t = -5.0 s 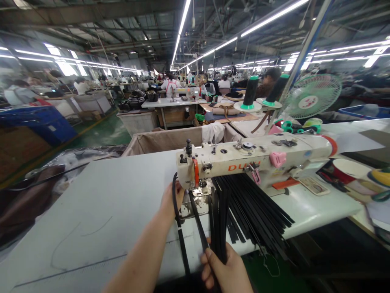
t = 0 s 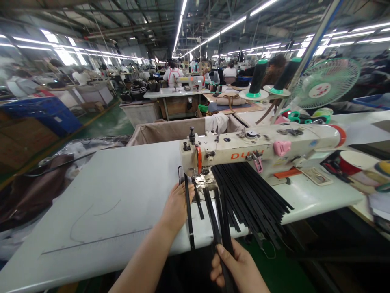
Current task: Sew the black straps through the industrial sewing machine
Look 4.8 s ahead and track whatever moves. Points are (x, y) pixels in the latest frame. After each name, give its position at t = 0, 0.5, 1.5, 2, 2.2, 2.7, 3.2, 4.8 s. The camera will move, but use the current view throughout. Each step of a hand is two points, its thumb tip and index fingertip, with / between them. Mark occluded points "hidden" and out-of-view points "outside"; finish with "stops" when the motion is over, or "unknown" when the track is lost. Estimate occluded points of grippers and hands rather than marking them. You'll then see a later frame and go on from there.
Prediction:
bunch of black straps: (222, 234) (221, 230) (220, 231) (218, 223) (218, 222) (217, 219) (219, 220) (219, 228)
long black strap: (190, 216) (191, 209) (187, 212) (185, 212) (186, 211) (187, 210) (187, 210) (182, 212)
left hand: (191, 191)/(196, 186) (192, 191)/(196, 186) (186, 182)/(190, 179) (193, 172)/(192, 166) unknown
right hand: (217, 241)/(216, 248) (219, 241)/(216, 246) (213, 241)/(215, 238) (210, 233)/(212, 235) (208, 228)/(211, 227) (207, 224)/(211, 225) (207, 224)/(211, 225) (215, 240)/(212, 246)

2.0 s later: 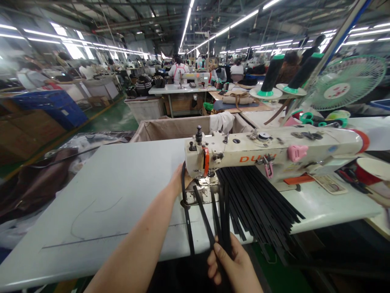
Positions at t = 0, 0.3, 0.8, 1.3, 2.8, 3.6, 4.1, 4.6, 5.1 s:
bunch of black straps: (222, 230) (222, 228) (222, 225) (223, 227) (224, 235) (222, 236) (218, 232) (217, 226) (216, 225)
right hand: (213, 240)/(215, 241) (212, 234)/(214, 232) (211, 230)/(214, 230) (211, 230)/(214, 230) (220, 249)/(215, 252) (218, 246)/(218, 245) (211, 239)/(214, 241) (209, 229)/(213, 233) (208, 228)/(212, 233)

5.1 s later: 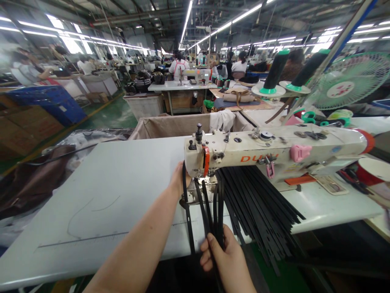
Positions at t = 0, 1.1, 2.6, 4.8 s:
bunch of black straps: (215, 225) (221, 234) (222, 235) (217, 223)
long black strap: (188, 212) (192, 215) (192, 209) (176, 212)
left hand: (194, 167)/(195, 164) (195, 193)/(199, 187) (197, 196)/(199, 187) (190, 169)/(193, 169)
right hand: (207, 228)/(211, 232) (219, 245)/(212, 249) (218, 248)/(215, 251) (210, 232)/(207, 233)

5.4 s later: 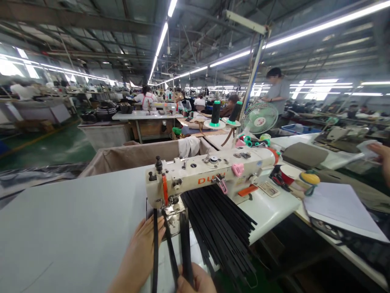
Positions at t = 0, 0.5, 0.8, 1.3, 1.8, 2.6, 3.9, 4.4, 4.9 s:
bunch of black straps: (186, 257) (189, 259) (188, 265) (191, 264) (190, 264) (182, 253) hidden hidden hidden
long black strap: (156, 248) (157, 254) (158, 254) (158, 252) (158, 250) (154, 251) (152, 227) (156, 229) (158, 230)
left hand: (161, 230)/(164, 219) (164, 226)/(165, 218) (163, 226)/(166, 219) (164, 227)/(166, 217) (164, 226)/(166, 216) (163, 200)/(164, 192) (161, 221)/(163, 213) (160, 224)/(164, 218) (161, 231)/(167, 222)

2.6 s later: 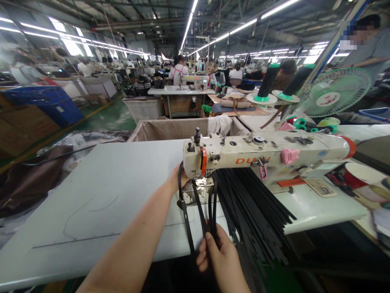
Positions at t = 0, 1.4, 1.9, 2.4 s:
long black strap: (185, 212) (183, 193) (186, 195) (188, 196)
left hand: (194, 173)/(194, 166) (191, 190)/(193, 184) (190, 192)/(193, 189) (190, 198)/(196, 192)

